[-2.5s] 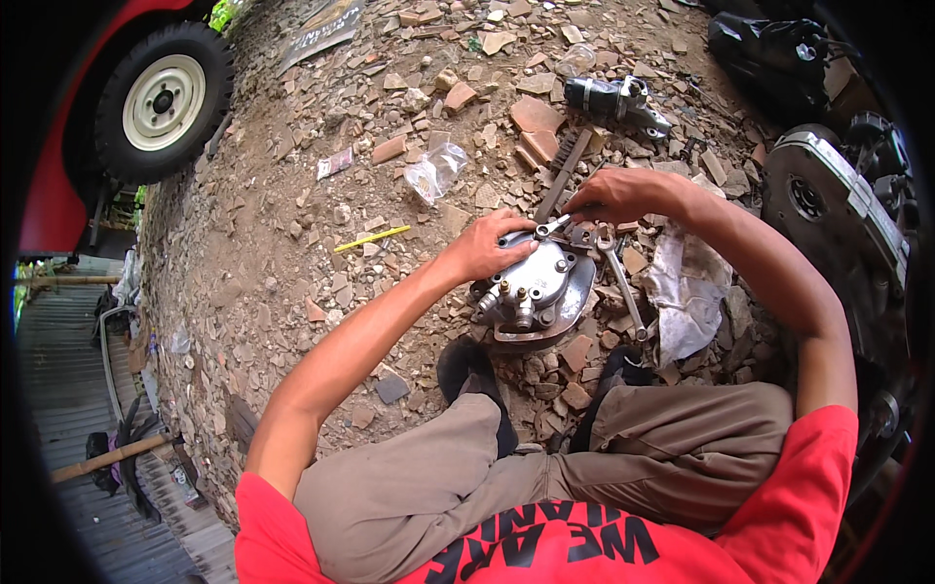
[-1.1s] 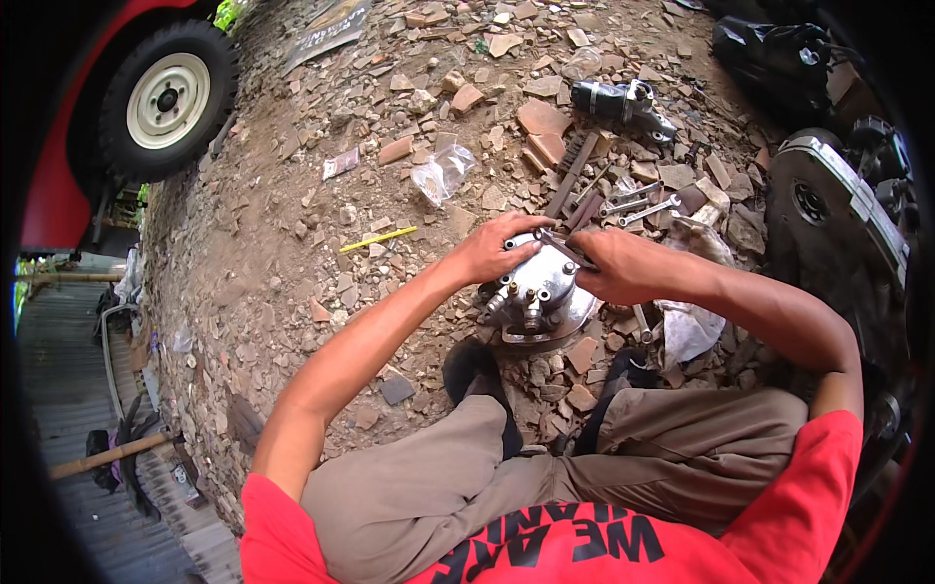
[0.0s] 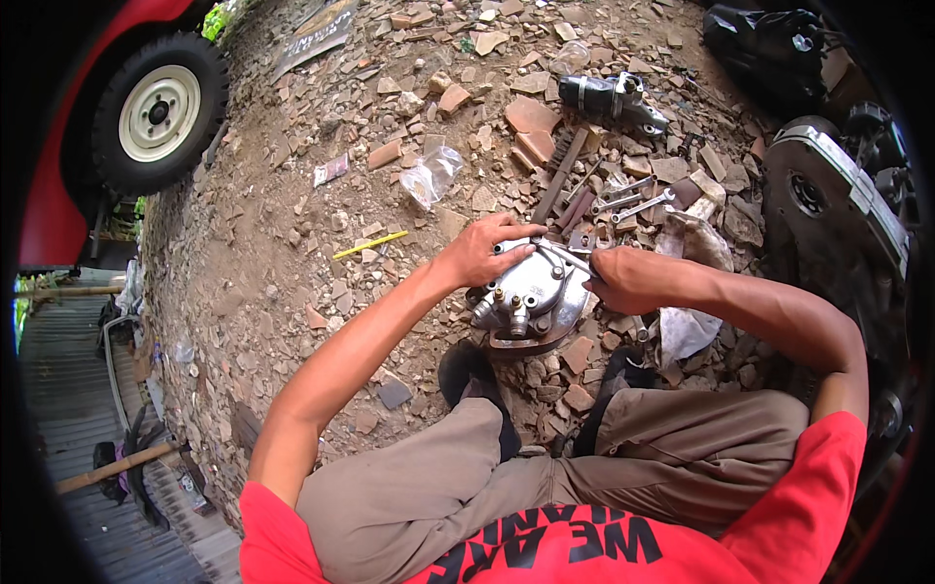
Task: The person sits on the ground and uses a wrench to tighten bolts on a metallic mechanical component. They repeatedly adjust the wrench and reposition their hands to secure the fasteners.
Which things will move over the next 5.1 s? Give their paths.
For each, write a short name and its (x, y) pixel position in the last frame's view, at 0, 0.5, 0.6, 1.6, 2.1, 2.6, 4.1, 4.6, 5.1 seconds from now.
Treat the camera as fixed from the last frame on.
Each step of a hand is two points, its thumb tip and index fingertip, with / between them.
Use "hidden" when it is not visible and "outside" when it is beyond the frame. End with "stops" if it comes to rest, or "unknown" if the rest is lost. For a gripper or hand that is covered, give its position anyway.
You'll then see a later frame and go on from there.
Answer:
shiny silver combination wrench: (581, 264) (581, 249) (580, 243) (579, 214) (562, 205) (592, 261) (554, 204) (584, 226) (591, 233)
left hand: (530, 253)/(543, 230) (536, 242)/(537, 224) (534, 240)/(534, 222) (543, 244)/(535, 225) (548, 243)/(535, 227) (546, 248)/(549, 233) stops
right hand: (588, 281)/(610, 279) (589, 257)/(613, 257) (587, 251)/(606, 250) (597, 216)/(606, 213) (553, 175)/(574, 177) (603, 260)/(617, 285) (554, 174)/(552, 195) (596, 206)/(592, 224) (610, 203)/(599, 222)

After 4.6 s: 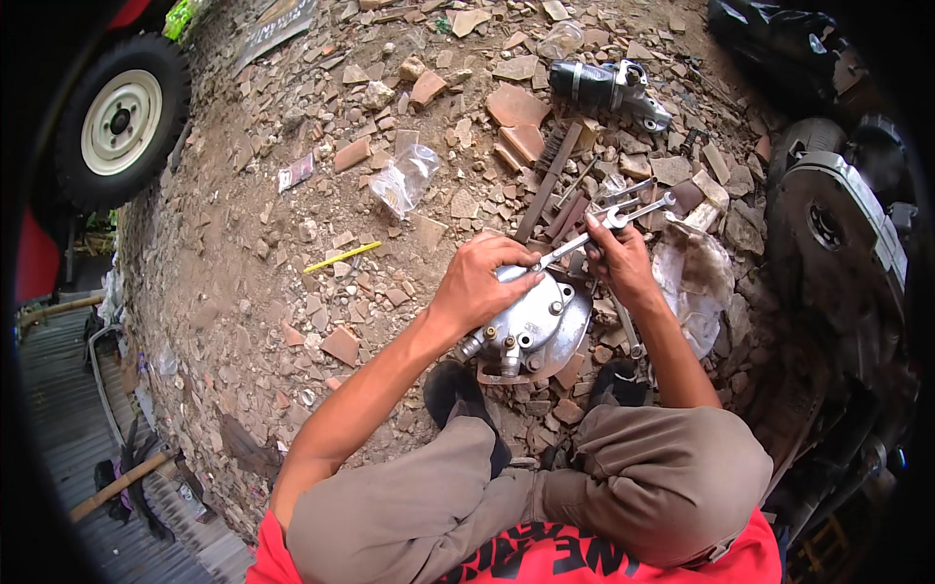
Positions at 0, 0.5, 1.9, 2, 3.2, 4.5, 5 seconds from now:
shiny silver combination wrench: (579, 241) (586, 249) (586, 284) (585, 288) (585, 265) (582, 238) (572, 228)
left hand: (537, 283)/(532, 259) (538, 279)/(527, 252) (537, 274)/(538, 253) (537, 274)/(538, 253) (525, 265)/(527, 254) stops
right hand: (592, 219)/(588, 238) (609, 216)/(596, 237) (603, 290)/(600, 292) (602, 296)/(599, 293) (570, 265)/(573, 260) (566, 248)/(566, 234) (558, 245)/(552, 238)

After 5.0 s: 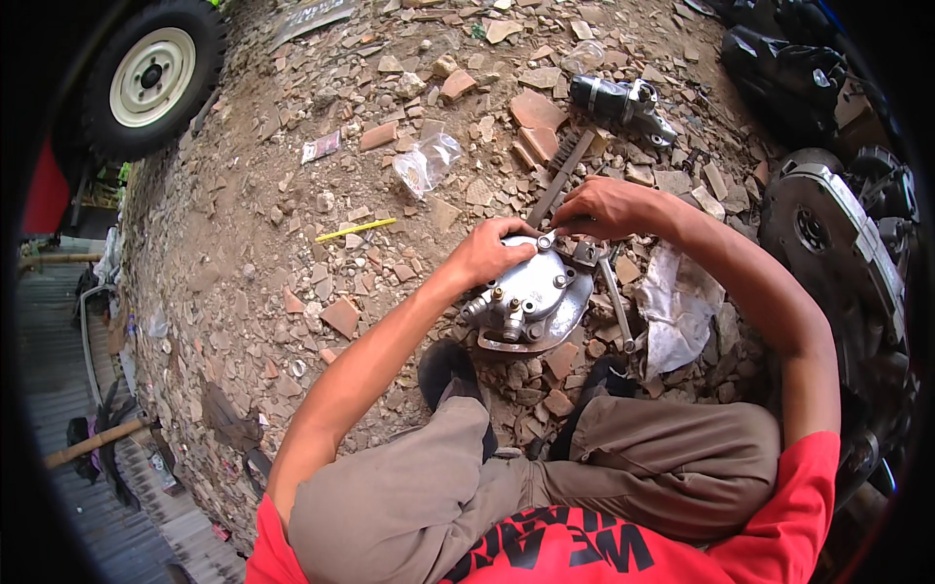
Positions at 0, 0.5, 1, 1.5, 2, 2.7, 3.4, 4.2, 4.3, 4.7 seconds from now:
shiny silver combination wrench: (579, 219) (590, 228) (584, 227) (583, 222) (577, 216) (584, 232) (587, 268) (586, 220) (582, 225) (585, 234)
right hand: (564, 233)/(559, 228) (579, 233)/(575, 226) (569, 237)/(564, 230) (572, 222)/(559, 213) (569, 233)/(551, 225) (581, 242)/(549, 233) (576, 268)/(583, 268) (573, 233)/(558, 225) (572, 237)/(556, 228) (575, 242)/(565, 235)

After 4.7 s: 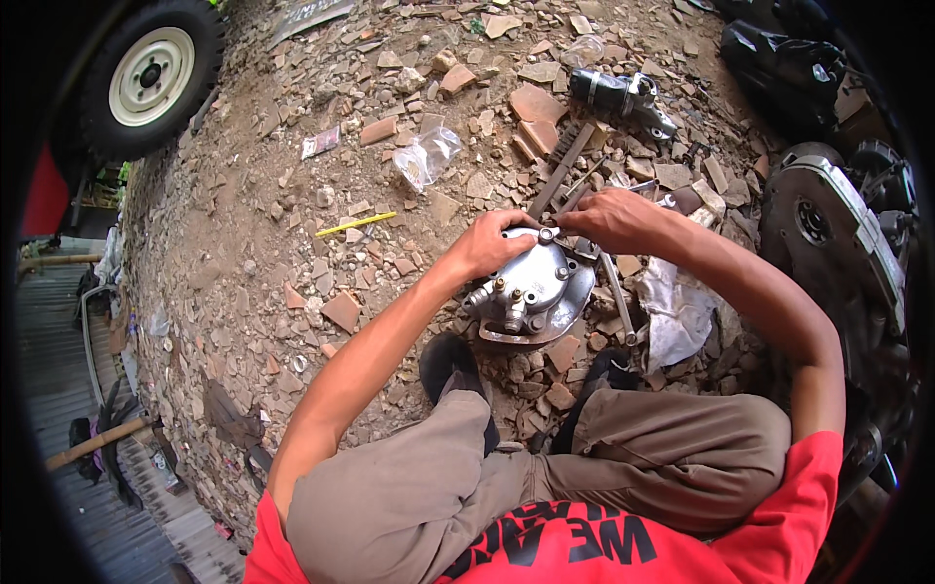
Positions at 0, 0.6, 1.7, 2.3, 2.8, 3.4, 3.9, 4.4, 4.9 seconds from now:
shiny silver combination wrench: (587, 226) (592, 226) (592, 265) (582, 210) (587, 255) (584, 207) (588, 247) (586, 208) (588, 226)
left hand: (533, 242)/(536, 231) (534, 244)/(537, 233) (549, 307)/(523, 219) stops
right hand: (578, 234)/(568, 227) (580, 232)/(581, 229) (578, 252)/(580, 246) (577, 219)/(549, 221) (575, 255)/(584, 258) (572, 225)/(556, 215) (579, 248)/(585, 247) (583, 221)/(563, 216) (586, 236)/(578, 235)

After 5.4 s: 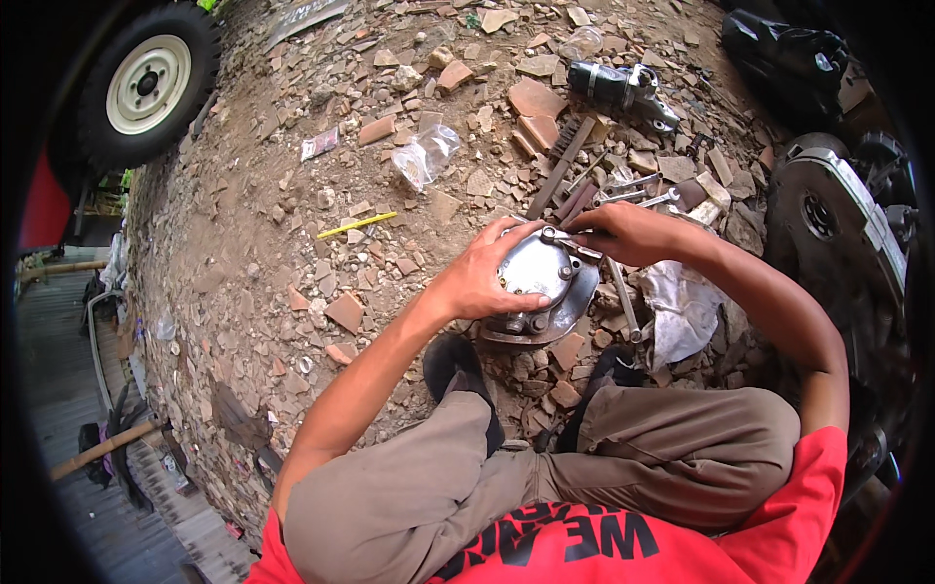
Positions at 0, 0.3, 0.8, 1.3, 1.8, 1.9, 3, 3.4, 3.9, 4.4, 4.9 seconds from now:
shiny silver combination wrench: (589, 242) (588, 219) (587, 214) (576, 203) (589, 242) (586, 249) (590, 208) (579, 216) (581, 208) stops
large dull steel wrench: (622, 292) (622, 292) (622, 292) (622, 292) (622, 292) (622, 292) (622, 292) (622, 292) (622, 292) (650, 262) (630, 169)
left hand: (542, 308)/(536, 223) (543, 309)/(537, 222) (543, 309)/(538, 222) (543, 310)/(540, 220) (546, 307)/(528, 222) (537, 308)/(523, 225) (543, 331)/(511, 228) (544, 279)/(529, 229) (560, 249)/(551, 232) (558, 246)/(547, 231) (557, 246)/(537, 238)
right hand: (579, 242)/(570, 232) (581, 231)/(567, 222) (581, 230)/(565, 222) (572, 226)/(559, 218) (573, 244)/(573, 229) (568, 249)/(579, 240) (577, 229)/(564, 218) (575, 238)/(564, 229) (623, 279)/(650, 273) (644, 277)/(656, 273) (617, 148)/(612, 142)

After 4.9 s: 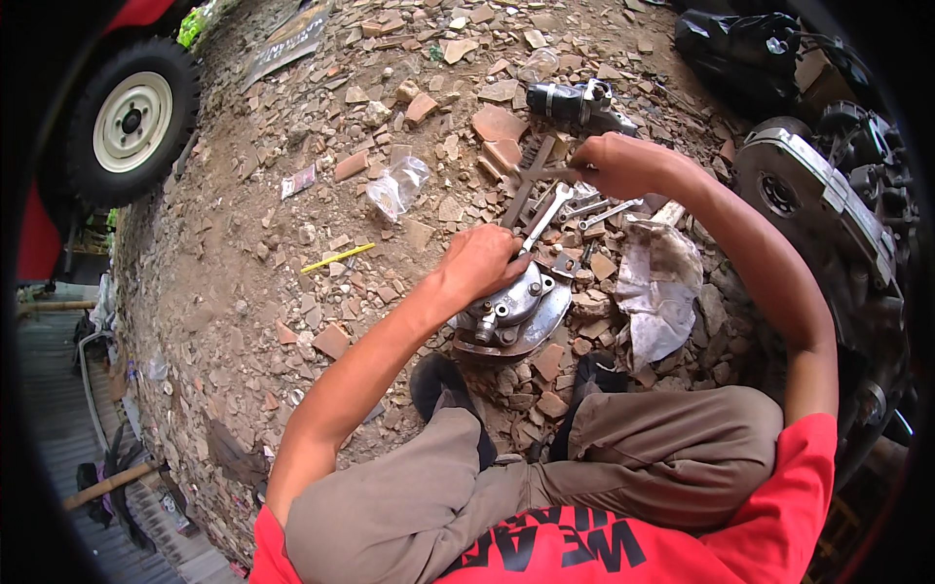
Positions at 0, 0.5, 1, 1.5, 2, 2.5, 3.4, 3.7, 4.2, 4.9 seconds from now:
shiny silver combination wrench: (545, 219) (554, 219) (554, 222) (565, 231) (561, 229) (578, 240) (558, 241) (557, 246) (563, 242) (578, 243)
large dull steel wrench: (567, 174) (570, 158) (557, 133) (594, 169) (567, 145) (601, 204) (540, 181) (543, 215) (551, 211) (622, 214)
left hand: (528, 259)/(509, 254) (536, 260)/(517, 257) (535, 261)/(523, 255) (536, 262)/(524, 257) (530, 264)/(521, 259) (540, 267)/(534, 254) (539, 262)/(530, 254) (538, 266)/(532, 254) (548, 266)/(551, 249) (548, 264)/(543, 253)
right hand: (575, 160)/(571, 155) (586, 160)/(594, 156) (590, 155)/(597, 153) (604, 157)/(619, 161) (602, 164)/(611, 167) (607, 182)/(624, 184) (557, 204)/(570, 203) (558, 223)/(572, 221) (571, 208)/(581, 208) (635, 203)/(642, 209)

